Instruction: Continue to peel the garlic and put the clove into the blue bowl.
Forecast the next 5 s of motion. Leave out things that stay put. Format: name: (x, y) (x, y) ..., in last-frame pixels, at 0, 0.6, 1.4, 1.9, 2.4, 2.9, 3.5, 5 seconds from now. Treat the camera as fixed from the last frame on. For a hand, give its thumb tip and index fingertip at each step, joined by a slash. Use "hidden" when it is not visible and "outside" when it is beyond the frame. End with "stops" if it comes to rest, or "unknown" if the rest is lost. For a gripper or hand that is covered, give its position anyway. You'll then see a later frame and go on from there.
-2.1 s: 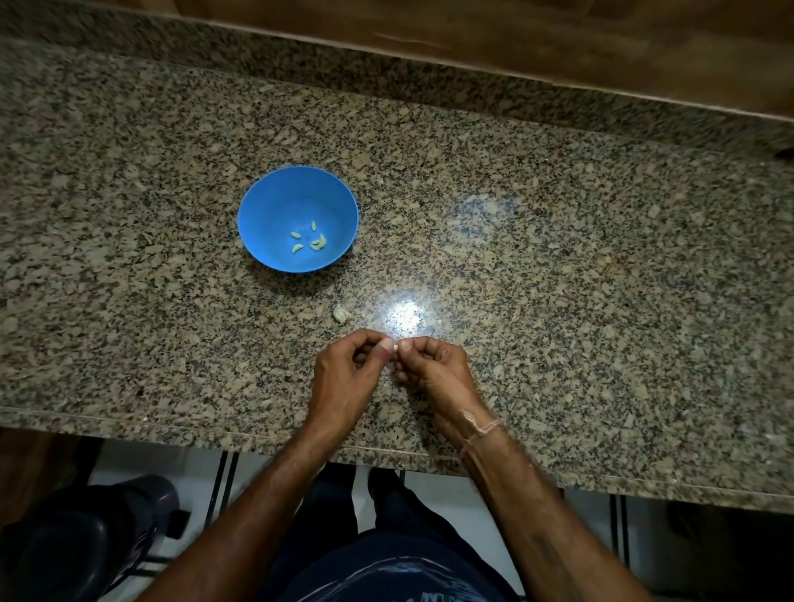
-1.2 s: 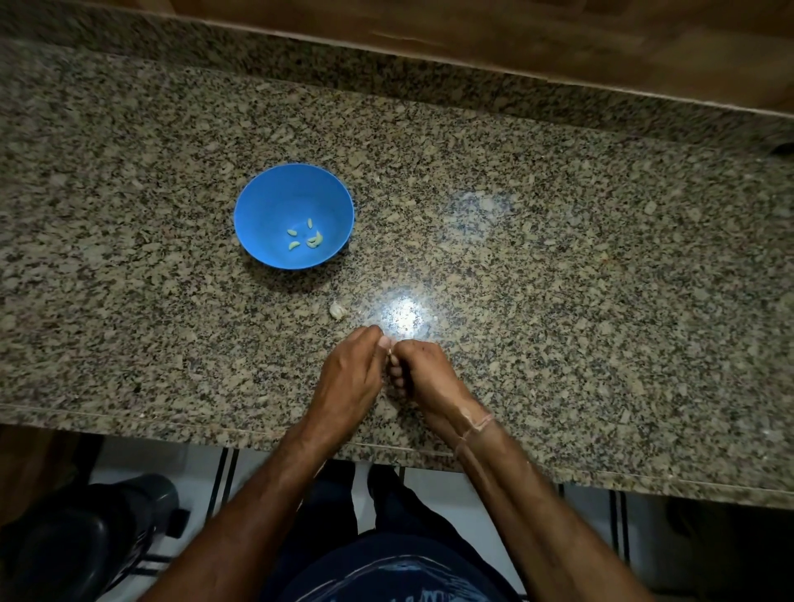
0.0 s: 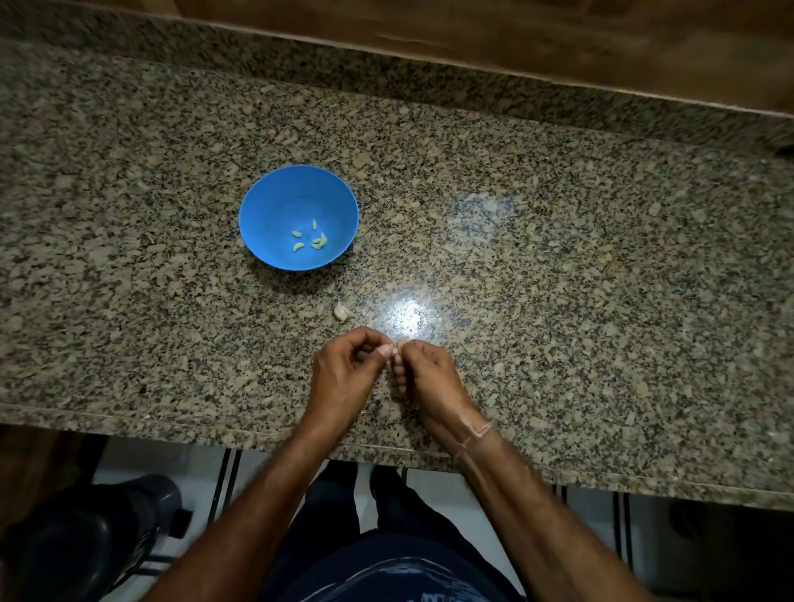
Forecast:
right hand: (401, 347)/(397, 365) (400, 339)/(401, 362) (400, 346)/(399, 351) (391, 349)/(389, 340) (389, 354)/(396, 348) (403, 348)/(406, 347) (404, 349)/(406, 350) (402, 339)/(400, 363)

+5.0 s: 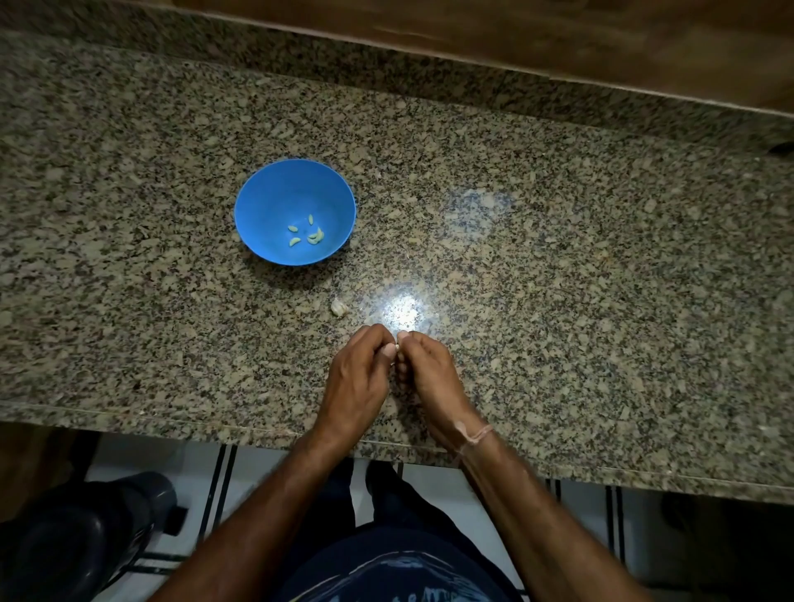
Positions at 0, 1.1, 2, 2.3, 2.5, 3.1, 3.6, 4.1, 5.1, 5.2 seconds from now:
small garlic clove: (397, 345) (399, 346) (394, 340) (386, 337) (383, 335) (380, 332) (318, 328) stops
garlic skin scraps: hidden hidden hidden hidden hidden (400, 331) (404, 334) (392, 357) (378, 347) (378, 347)
left hand: (390, 338)/(390, 354) (393, 342)/(393, 339) (390, 342)/(389, 336) (380, 335)/(380, 333) (377, 334)/(378, 331) (376, 333)/(379, 321) (319, 332)/(322, 319) (384, 355)/(390, 329) (341, 347)/(346, 349) (340, 346)/(342, 349)
right hand: (400, 335)/(397, 359) (404, 330)/(408, 356) (397, 343)/(401, 335) (390, 342)/(391, 335) (389, 340)/(391, 334) (406, 333)/(403, 335) (411, 338)/(410, 323) (425, 359)/(425, 337) (391, 355)/(387, 322) (385, 361)/(375, 328)

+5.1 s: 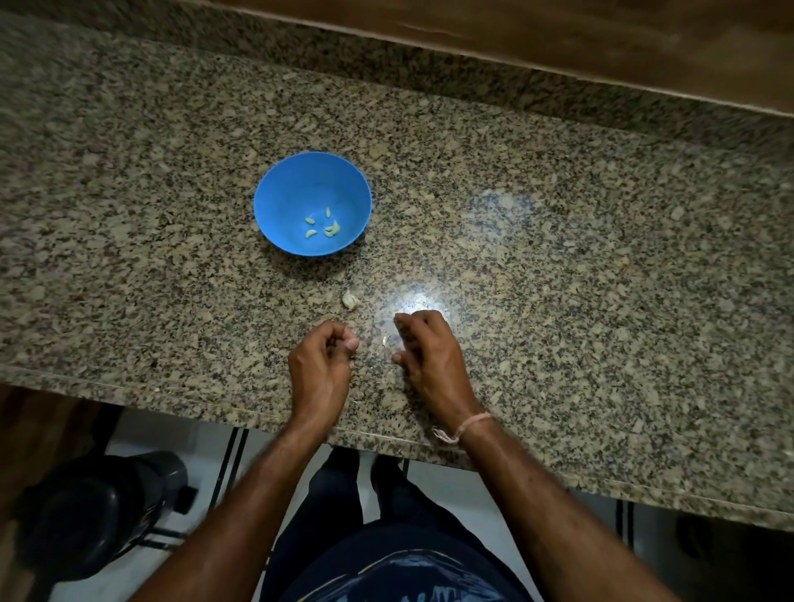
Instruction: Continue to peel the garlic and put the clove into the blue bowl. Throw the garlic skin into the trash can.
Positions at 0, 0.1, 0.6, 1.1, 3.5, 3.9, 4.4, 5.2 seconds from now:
small garlic clove: (328, 322) (328, 322) (328, 322) (328, 322) (328, 322) (328, 322) (328, 322) (326, 265)
garlic skin scraps: (386, 341) (386, 341) (382, 336) (238, 400) hidden hidden hidden hidden
left hand: (350, 339)/(354, 341) (349, 338)/(351, 341) (345, 342)/(346, 346) (206, 407)/(211, 418) outside outside (86, 503)/(69, 453) (317, 320)/(326, 319)
right hand: (399, 350)/(397, 317) (392, 355)/(385, 322) (387, 341)/(385, 337) (242, 389)/(234, 406) outside outside (137, 488)/(142, 465) (356, 324)/(380, 268)

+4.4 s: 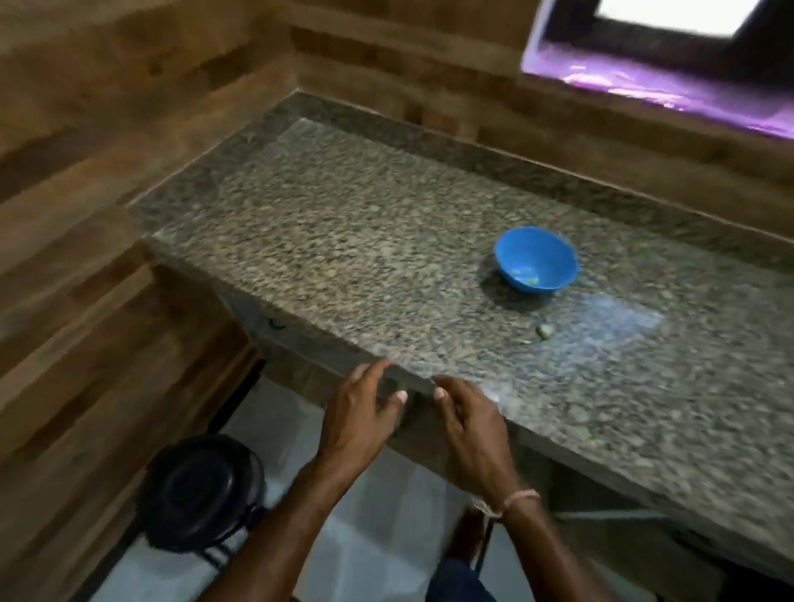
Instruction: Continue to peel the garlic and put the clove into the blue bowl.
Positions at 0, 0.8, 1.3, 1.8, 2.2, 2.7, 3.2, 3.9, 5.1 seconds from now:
small garlic clove: (526, 341) (533, 301) (537, 277) (521, 279) stops
partial garlic bulb: (545, 330) (545, 330) (545, 330) (556, 325) (601, 319) (616, 320) (620, 323) (622, 323) (574, 335)
left hand: (402, 388)/(391, 355) (525, 335)/(535, 335) (548, 270)/(550, 257) (557, 322)/(565, 318) (598, 312)/(600, 312) (614, 313)/(613, 315) (623, 320)/(617, 317) (620, 325)/(616, 319) (576, 338)/(579, 331)
right hand: (438, 388)/(431, 379) (552, 347)/(574, 313) (552, 347)/(575, 310) (570, 342)/(578, 314) (614, 317)/(615, 310) (627, 320)/(628, 317) (631, 326)/(624, 322) (628, 325)/(635, 323) (606, 356)/(609, 355)

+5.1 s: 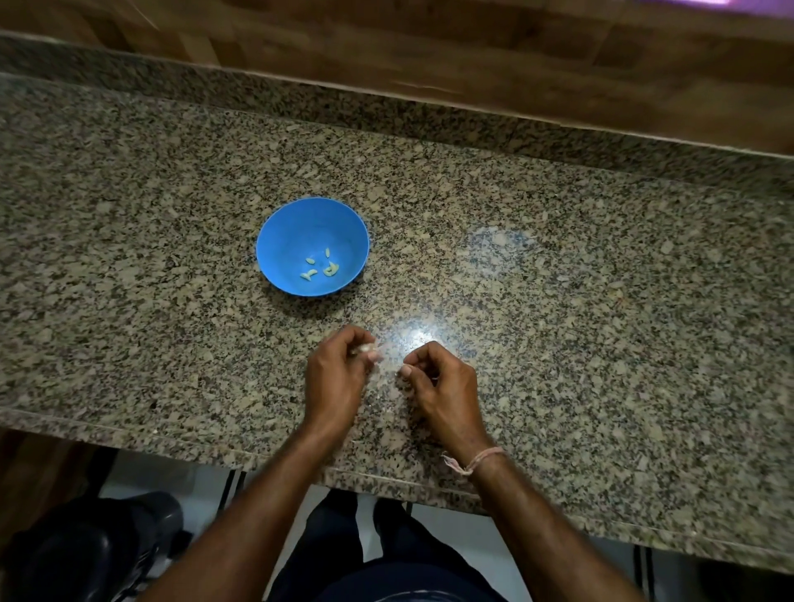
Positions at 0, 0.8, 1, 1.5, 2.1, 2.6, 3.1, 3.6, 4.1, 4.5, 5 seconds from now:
small garlic clove: (406, 366) (398, 384) (397, 382) (378, 388) (372, 383) (376, 385) stops
left hand: (372, 350)/(373, 341) (372, 386)/(361, 374) (371, 385)/(361, 376) (374, 379)/(376, 386) (367, 373)/(371, 383) (371, 369)/(370, 383) (373, 372)/(366, 384) (375, 376)/(371, 400) (371, 372)/(365, 388) (374, 377)/(367, 390) (373, 368)/(364, 377)
right hand: (406, 367)/(406, 368) (401, 381)/(405, 389) (403, 377)/(403, 386) (378, 395)/(380, 394) (375, 380)/(373, 396) (382, 380)/(376, 393) (383, 384)/(373, 394) (385, 379)/(390, 399) (388, 376)/(389, 397) (389, 380)/(388, 400) (383, 382)/(383, 400)

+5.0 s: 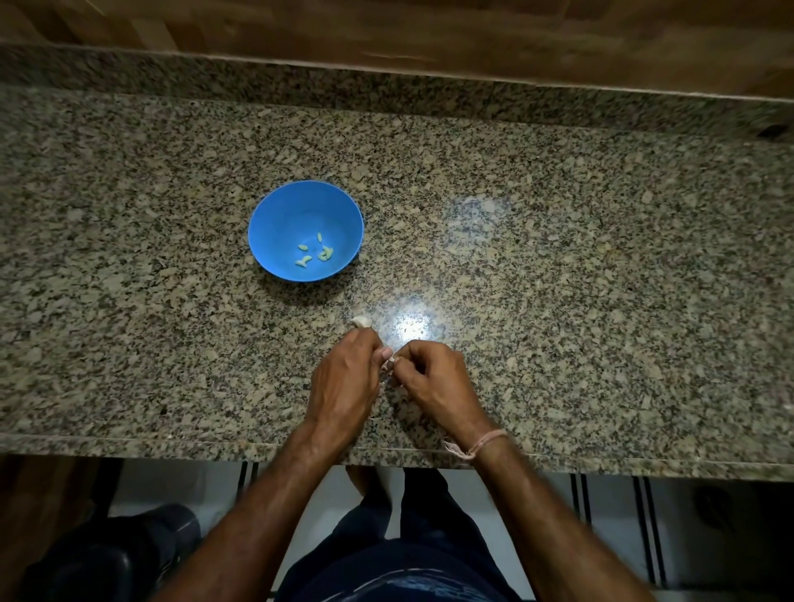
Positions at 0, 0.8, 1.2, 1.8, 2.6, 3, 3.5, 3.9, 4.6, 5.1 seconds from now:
small garlic clove: (392, 360) (391, 356) (393, 358) (401, 354) stops
left hand: (384, 344)/(376, 354) (380, 340)/(381, 362) (384, 344)/(391, 358) (392, 348)/(394, 357) (400, 351)/(398, 358) (394, 354)/(393, 364) (399, 350)/(401, 349) (401, 356)/(399, 349) (395, 350)/(398, 358) (396, 352)/(411, 366)
right hand: (395, 356)/(398, 374) (400, 351)/(398, 362) (399, 357)/(398, 367) (405, 353)/(402, 350) (409, 350)/(406, 353) (417, 341)/(412, 359) (412, 351)/(409, 360) (406, 357)/(409, 351) (407, 357)/(405, 350) (409, 355)/(402, 344)

